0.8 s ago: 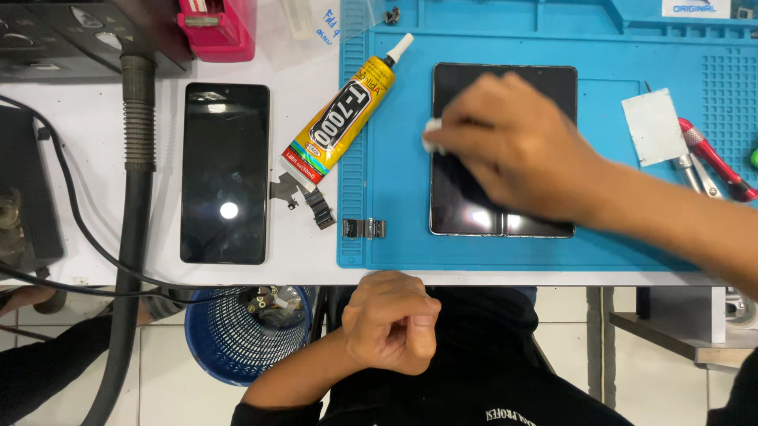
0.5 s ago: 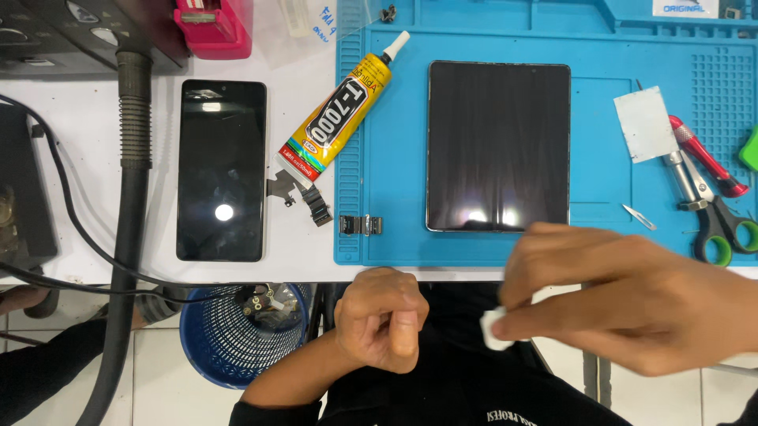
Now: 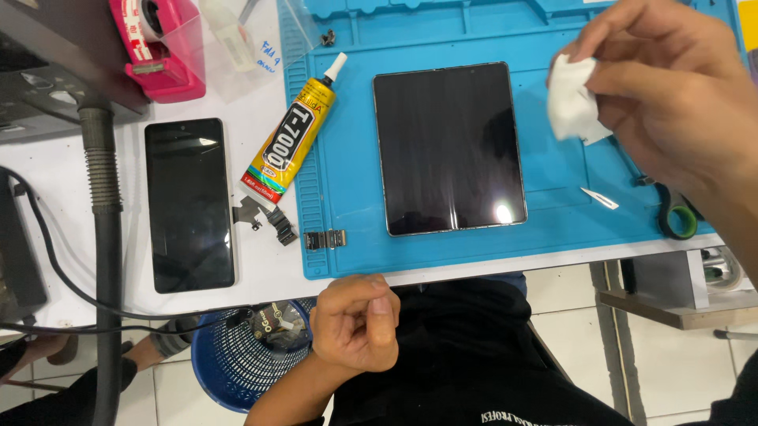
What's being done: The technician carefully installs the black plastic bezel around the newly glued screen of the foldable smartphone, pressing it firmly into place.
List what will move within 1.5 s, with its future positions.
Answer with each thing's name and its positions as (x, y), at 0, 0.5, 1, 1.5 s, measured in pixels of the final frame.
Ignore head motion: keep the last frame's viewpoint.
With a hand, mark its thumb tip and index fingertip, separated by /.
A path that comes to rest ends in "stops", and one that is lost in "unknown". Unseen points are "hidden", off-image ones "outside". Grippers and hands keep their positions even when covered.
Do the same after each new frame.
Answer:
small white cleaning cloth: (572, 97) (426, 106) (398, 171) (381, 91)
left hand: (381, 296)/(380, 288) (383, 295)/(385, 289) (385, 294)/(394, 289) (387, 291)/(400, 287)
right hand: (586, 72)/(582, 60) (420, 91)/(416, 78) (409, 183)/(395, 163) (392, 95)/(379, 90)

